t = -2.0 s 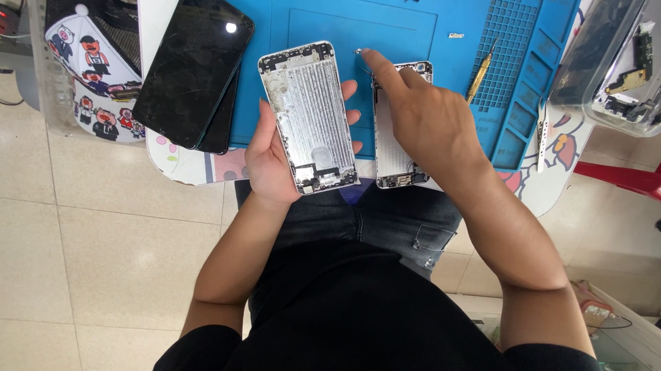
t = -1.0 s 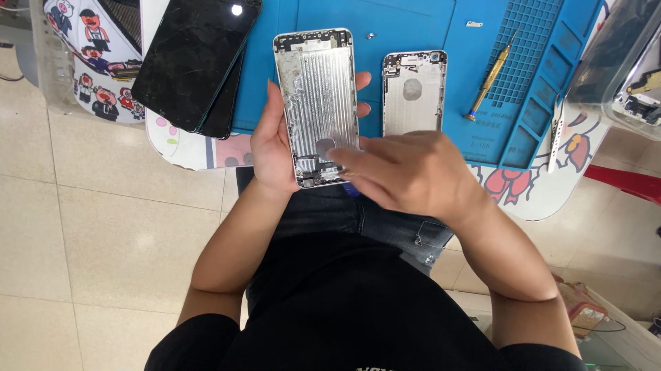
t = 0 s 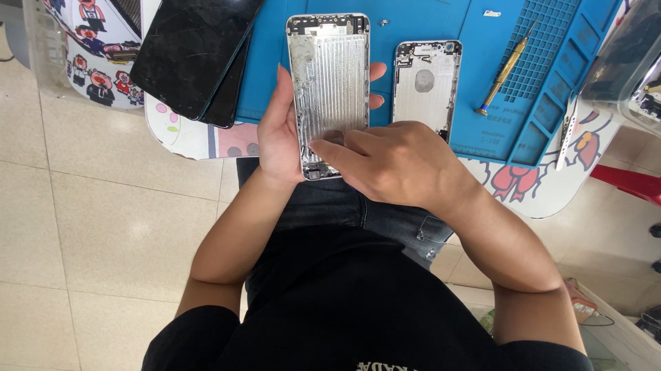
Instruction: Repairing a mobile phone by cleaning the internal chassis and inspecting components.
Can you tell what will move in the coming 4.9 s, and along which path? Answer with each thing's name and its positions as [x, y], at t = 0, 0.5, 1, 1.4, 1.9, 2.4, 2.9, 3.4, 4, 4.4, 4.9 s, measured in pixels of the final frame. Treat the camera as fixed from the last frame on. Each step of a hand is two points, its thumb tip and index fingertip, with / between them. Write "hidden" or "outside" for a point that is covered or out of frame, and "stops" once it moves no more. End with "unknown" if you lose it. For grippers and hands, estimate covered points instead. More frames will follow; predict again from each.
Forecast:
silver phone chassis with worn ribbed interior: [328, 96] [330, 94] [353, 139] [378, 175] [356, 144] [340, 155] [341, 146] [342, 142] [347, 146] [351, 146] [352, 146]
gold precision screwdriver: hidden [377, 140] [456, 149] [490, 158] [439, 193] [435, 170] [378, 152] [366, 156] [377, 129] [374, 134] [397, 121]
left hand: [274, 68]/[348, 52] [280, 65]/[347, 50] [328, 80]/[395, 89] [368, 106]/[429, 139] [253, 151]/[332, 68] [251, 91]/[376, 96] [265, 101]/[360, 82] [270, 105]/[358, 69] [270, 108]/[358, 83] [273, 97]/[367, 81] [274, 90]/[367, 76]
right hand: [341, 164]/[318, 141] [364, 146]/[374, 117] [432, 147]/[439, 148] [454, 157]/[474, 162] [403, 197]/[423, 194] [430, 172]/[423, 159] [357, 155]/[370, 96] [360, 159]/[360, 114] [377, 131]/[370, 95] [373, 124]/[367, 96] [385, 112]/[388, 102]

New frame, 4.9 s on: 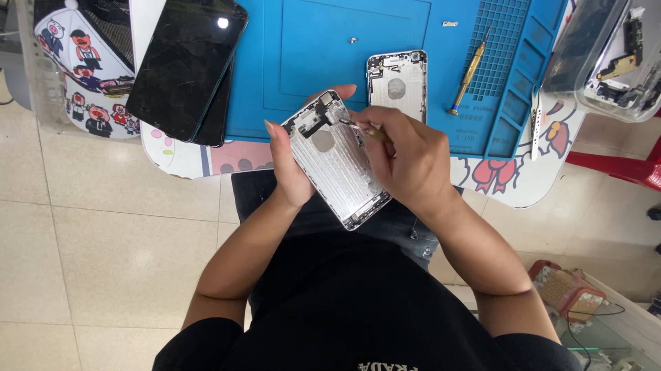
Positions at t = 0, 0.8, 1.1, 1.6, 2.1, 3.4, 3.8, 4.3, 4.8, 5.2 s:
silver phone chassis with worn ribbed interior: [338, 160] [334, 160] [334, 160] [336, 164] [336, 169] [333, 164] [333, 163] [342, 147] [373, 20] [296, 19]
gold precision screwdriver: [376, 133] [372, 132] [365, 127] [358, 137] [357, 133] [364, 128] [361, 126] [383, 120] [419, 110] [433, 130]
left hand: [261, 118]/[345, 95] [260, 118]/[346, 95] [262, 117]/[344, 95] [272, 117]/[354, 97] [295, 99]/[368, 108] [291, 93]/[364, 109] [293, 89]/[365, 109] [297, 153]/[331, 79] [424, 77]/outside [361, 84]/outside
right hand: [365, 126]/[366, 117] [370, 126]/[352, 106] [363, 127]/[346, 112] [360, 139]/[355, 123] [365, 142]/[367, 133] [371, 133]/[359, 118] [369, 133]/[360, 115] [367, 136]/[359, 101] [391, 123]/[395, 86] [407, 143]/[411, 110]

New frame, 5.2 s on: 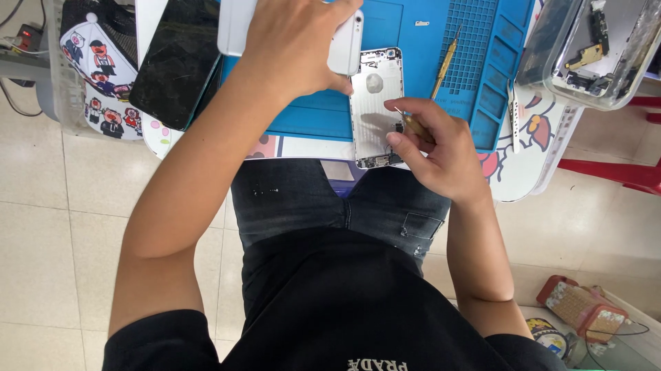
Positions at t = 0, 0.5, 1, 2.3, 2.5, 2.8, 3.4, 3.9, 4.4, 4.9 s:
silver phone chassis with worn ribbed interior: [289, 31] [298, 32] hidden [352, 181] [353, 185] [353, 187] [353, 186] [353, 192] [353, 165] [332, 158]
gold precision screwdriver: [413, 125] [409, 136] [410, 135] [380, 194] [380, 208] [388, 197] [403, 170] [373, 198] [453, 174] [427, 182]
left hand: [350, 88]/[356, 2] [337, 96]/[347, 12] unknown
right hand: [390, 137]/[392, 107] [386, 147]/[385, 118] [389, 144]/[388, 117] [357, 185]/[357, 170] [351, 194]/[354, 185] [355, 200]/[365, 187] [360, 178]/[384, 150] [361, 187]/[370, 180] [430, 164]/[433, 159] [405, 180]/[404, 168]

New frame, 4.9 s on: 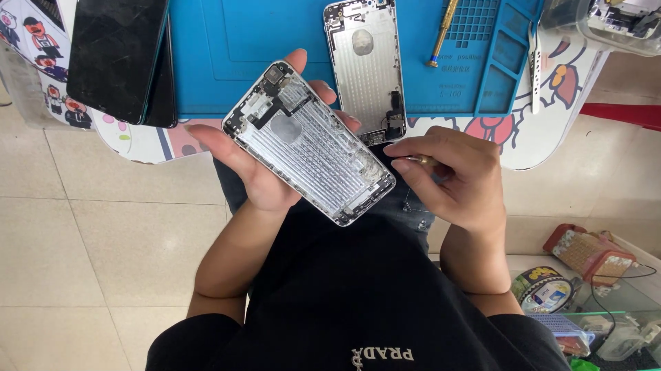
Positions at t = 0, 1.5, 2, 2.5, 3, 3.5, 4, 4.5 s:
silver phone chassis with worn ribbed interior: [309, 143] hidden [264, 19] [211, 96] [266, 110] [274, 117] [276, 128] [277, 140]
gold precision screwdriver: [426, 162] [401, 165] [403, 148] [311, 44] [314, 40] [359, 119] [399, 164] [386, 163]
small oblong metal button piece: hidden [265, 68] [265, 68] [265, 68] outside outside stops
left hand: [184, 138]/[300, 66] outside outside [87, 60]/outside [153, 58]/[280, 17] [178, 70]/[299, 33] [186, 86]/[292, 45] [189, 107]/[297, 67]
right hand: [399, 161]/[397, 148] [376, 168]/[374, 150] [381, 146]/[377, 129] [322, 46]/[301, 23] [314, 51]/[301, 1] [364, 114]/[365, 94] [350, 173]/[381, 174] [348, 169]/[374, 168]

